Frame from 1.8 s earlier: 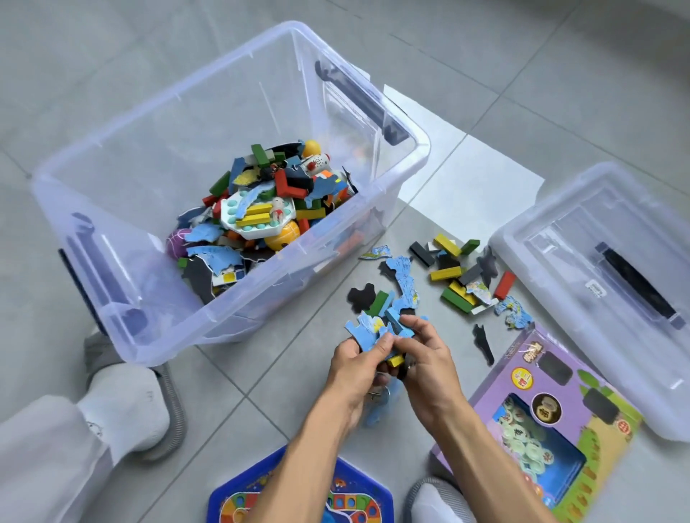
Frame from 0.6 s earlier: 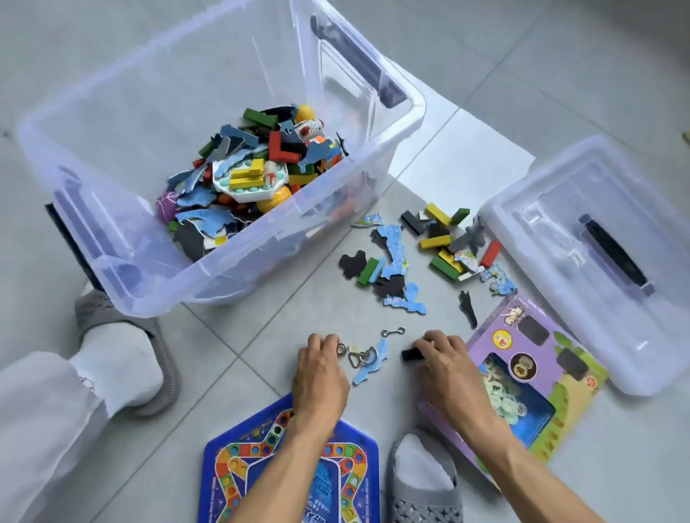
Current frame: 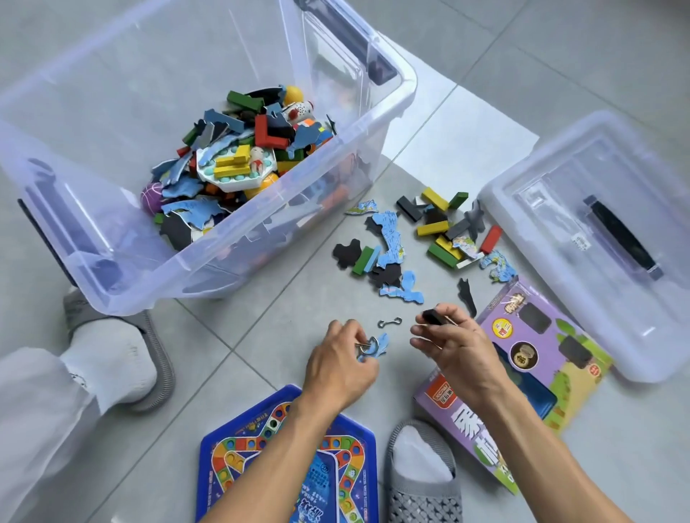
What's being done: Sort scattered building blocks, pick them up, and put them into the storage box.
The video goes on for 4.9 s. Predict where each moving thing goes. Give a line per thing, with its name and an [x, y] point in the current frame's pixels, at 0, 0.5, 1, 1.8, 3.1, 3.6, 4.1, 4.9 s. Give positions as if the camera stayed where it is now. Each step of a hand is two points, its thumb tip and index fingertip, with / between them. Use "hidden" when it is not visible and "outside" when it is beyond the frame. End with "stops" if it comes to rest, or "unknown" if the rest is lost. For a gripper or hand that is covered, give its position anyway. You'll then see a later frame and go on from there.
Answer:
blue puzzle piece with metal rings: [372, 346] [369, 336] [374, 331] [323, 358] [241, 264] hidden hidden hidden
black block with small pieces: [433, 317] [435, 326] [436, 333] [396, 319] [363, 248] hidden hidden hidden
green block with puzzle pieces: [362, 260] [362, 260] [362, 260] [362, 260] [362, 260] [362, 260] [370, 253] [357, 285]
light blue wooden block: [372, 259] [372, 259] [372, 259] [372, 259] [372, 259] [372, 259] [375, 256] [360, 274]
left hand: [365, 352]/[360, 344] [371, 348]/[363, 344] [370, 335]/[361, 335] [323, 369]/[331, 354] [274, 240]/[267, 258] [167, 144]/[163, 126] [383, 263]/[361, 238] [366, 281]/[360, 282]
right hand: [427, 332]/[430, 313] [449, 340]/[450, 343] [432, 338]/[436, 339] [403, 323]/[410, 329] [313, 246]/[326, 257] [353, 120]/[337, 126] [387, 304]/[396, 271] [382, 300]/[394, 277]

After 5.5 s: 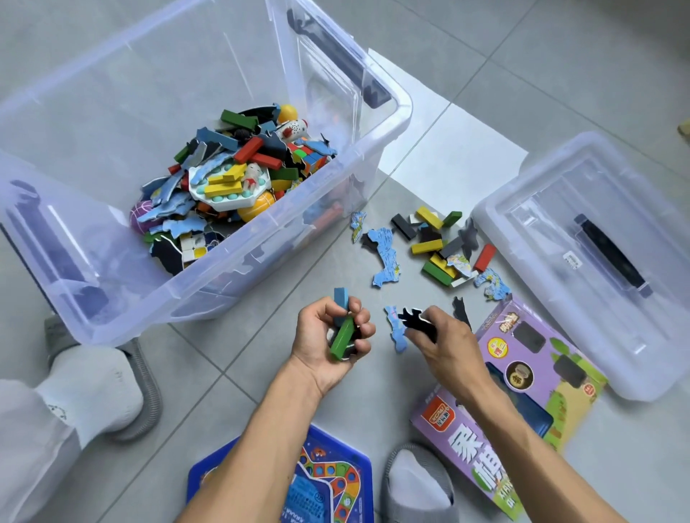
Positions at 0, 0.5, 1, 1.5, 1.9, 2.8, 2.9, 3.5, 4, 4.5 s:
green block with puzzle pieces: [342, 338] [356, 310] [366, 290] [375, 272] [390, 281] [241, 193] stops
light blue wooden block: [341, 299] [364, 276] [404, 257] [404, 257] [404, 257] [404, 257] [404, 257] hidden hidden hidden
black and blue puzzle pieces: [415, 324] [395, 321] [422, 331] [454, 304] [438, 316] hidden hidden hidden hidden hidden
left hand: [350, 318]/[357, 314] [379, 279]/[372, 289] [389, 298]/[376, 295] [384, 275]/[363, 265] [382, 302]/[379, 302] [306, 217]/[308, 193] [372, 275]/[380, 254] [367, 266]/[373, 263] [385, 298]/[394, 297] [440, 251]/[435, 233]
right hand: [407, 331]/[419, 334] [393, 330]/[410, 322] [414, 335]/[430, 335] [476, 319]/[471, 312] [446, 328]/[450, 327] [441, 215]/[436, 206] [455, 280]/[448, 259] [409, 311]/[414, 309] [474, 292]/[469, 294] [446, 292]/[466, 289]

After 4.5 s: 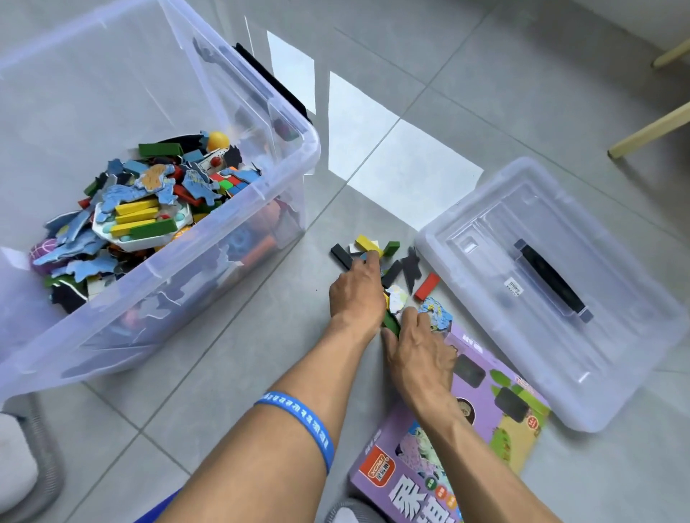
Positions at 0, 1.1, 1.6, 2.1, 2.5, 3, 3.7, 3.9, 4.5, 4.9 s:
red wooden block: [427, 287] [427, 287] [424, 282] [422, 277] [419, 271] [313, 375] stops
handful of yellow and black blocks: [372, 283] [320, 316] [120, 265] hidden hidden hidden hidden hidden hidden hidden
handful of green, blue and black blocks: [391, 322] [382, 277] [204, 184] hidden hidden hidden hidden hidden hidden hidden
yellow block with puzzle pieces: hidden [369, 319] [369, 319] [369, 319] [372, 323] [329, 351] [309, 347] [302, 329] [308, 331] [284, 347]
handful of green, white, yellow and blue blocks: hidden [370, 241] [370, 241] [370, 241] [370, 241] [360, 243] [334, 300] [346, 298] [341, 340] [365, 342]
left hand: [378, 283]/[373, 264] [328, 325]/[322, 313] [117, 232]/[123, 215] [181, 253]/[206, 241] [367, 321]/[369, 295] [320, 363]/[322, 324] [311, 345]/[305, 309] [291, 316]/[299, 318] [313, 331]/[295, 323] [288, 326]/[297, 317]
right hand: [386, 325]/[407, 321] [383, 287]/[395, 294] [173, 168]/[172, 191] [388, 278]/[379, 267] [390, 301]/[416, 268] [360, 251]/[367, 233] [336, 307]/[340, 293] [351, 283]/[344, 275] [339, 345]/[349, 332] [360, 345]/[347, 326]

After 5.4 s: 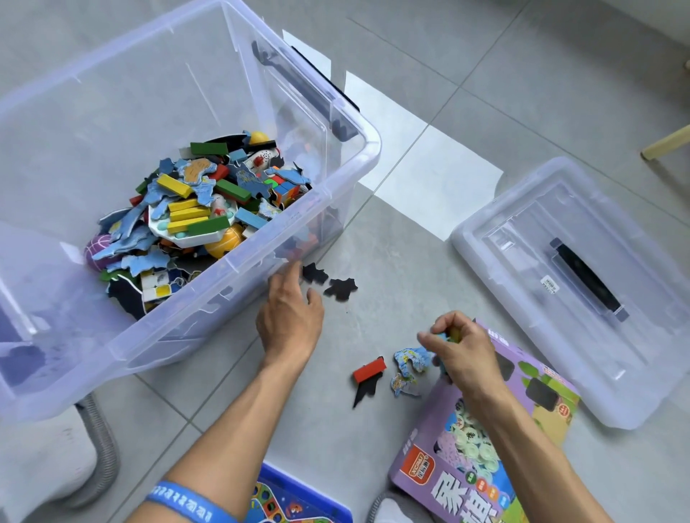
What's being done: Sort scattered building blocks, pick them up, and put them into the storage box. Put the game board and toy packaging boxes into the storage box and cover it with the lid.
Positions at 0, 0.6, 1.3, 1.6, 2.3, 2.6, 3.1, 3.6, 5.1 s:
blue hexagonal game board: [293, 499] [293, 499] [293, 499] [293, 499] [293, 499] [293, 499] [293, 499] [293, 499] outside
red wooden block: [369, 370] [369, 370] [369, 370] [369, 370] [383, 374] [368, 365] [342, 403] [350, 352] [200, 196]
yellow block with puzzle pieces: [326, 323] [327, 302] [354, 325] [360, 360] [380, 387] [363, 384] [106, 316] hidden hidden
handful of green, white, yellow and blue blocks: [444, 341] [444, 328] [413, 371] [405, 388] [400, 389] [397, 394] [282, 221] hidden hidden
left hand: [311, 292]/[300, 269] [319, 312]/[319, 311] [357, 333]/[341, 321] [361, 361]/[361, 349] [384, 385]/[366, 370] [364, 381]/[356, 377] [193, 231]/[190, 238] [252, 315]/[219, 261] outside
right hand: [418, 336]/[436, 338] [435, 326]/[442, 325] [407, 378]/[422, 363] [400, 392]/[406, 371] [400, 390]/[411, 382] [400, 395]/[414, 390] [234, 180]/[274, 196] [371, 386]/[355, 352] outside/[323, 519]

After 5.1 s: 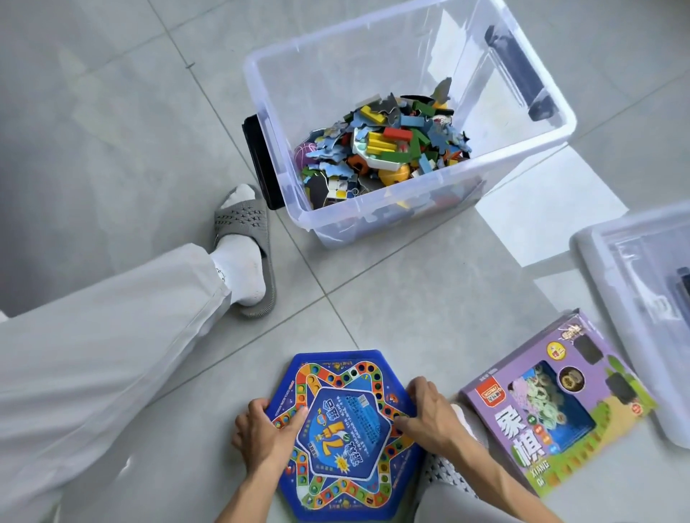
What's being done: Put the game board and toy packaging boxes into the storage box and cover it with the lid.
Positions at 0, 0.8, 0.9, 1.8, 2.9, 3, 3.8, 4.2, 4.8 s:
clear plastic storage box: [404, 124] [404, 124] [404, 124] [404, 124] [409, 182] [411, 181] [417, 171] stops
blue hexagonal game board: [343, 436] [334, 385] [339, 385] [501, 297] [391, 191] [419, 189] stops
purple chess toy box: [555, 401] [555, 401] [555, 401] [555, 401] [555, 401] [555, 401] [576, 396] [653, 274] [414, 158]
left hand: [306, 409]/[270, 407] [304, 366]/[263, 366] [306, 368]/[273, 375] [355, 192]/[351, 191] [410, 266]/[408, 245] [416, 259]/[415, 240] [528, 395]/[520, 368] [515, 238]/[483, 209] [431, 233]/[427, 206]
right hand: [393, 416]/[406, 394] [398, 377]/[404, 373] [404, 374]/[408, 369] [623, 303]/[600, 304] [474, 156]/[479, 172] [506, 156]/[501, 161] [602, 424]/[581, 420] [675, 321]/[636, 297] [486, 237]/[475, 235]

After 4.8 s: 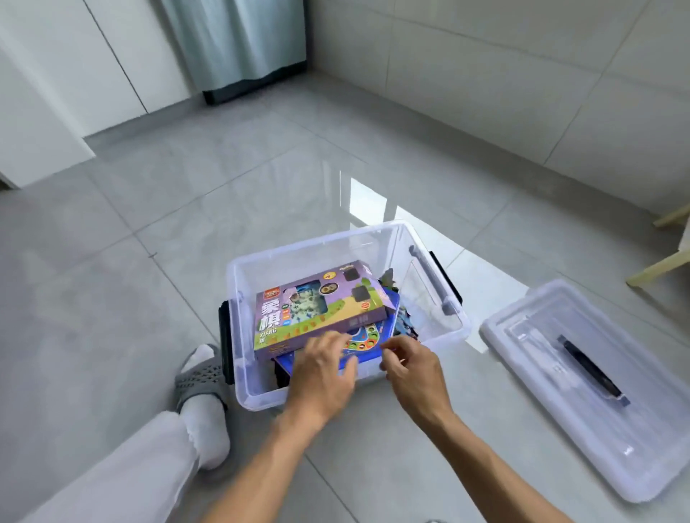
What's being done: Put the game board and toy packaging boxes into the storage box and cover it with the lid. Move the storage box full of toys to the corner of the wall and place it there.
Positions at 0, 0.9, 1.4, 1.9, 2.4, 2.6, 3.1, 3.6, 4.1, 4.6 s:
clear plastic storage box: [343, 313] [345, 301] [358, 331] [367, 332] [367, 332] [367, 332] [365, 333] [366, 331] [346, 294] outside
clear lid with black handle: [591, 383] [565, 386] [436, 306] [368, 314] [372, 315] [370, 315] [364, 317] [360, 317] [359, 330] [313, 164]
blue hexagonal game board: [356, 336] [356, 336] [356, 336] [356, 336] [356, 336] [356, 336] [347, 356] [348, 356] [334, 324] outside
purple chess toy box: [320, 306] [320, 306] [320, 306] [320, 306] [320, 306] [320, 306] [340, 309] [343, 310] [326, 267] outside
left hand: [356, 361]/[351, 341] [404, 335]/[396, 330] [301, 381]/[302, 364] [285, 362]/[263, 331] [271, 336]/[238, 321] [268, 326]/[249, 339] [260, 329]/[254, 338] [265, 332]/[258, 338] [253, 301]/[256, 292] outside
right hand: [394, 356]/[386, 356] [531, 393]/[540, 389] [438, 392]/[441, 370] [381, 404]/[378, 385] [396, 349]/[407, 306] [395, 351]/[405, 305] [459, 330]/[505, 323] [468, 325]/[488, 330] [434, 276]/[448, 278] outside

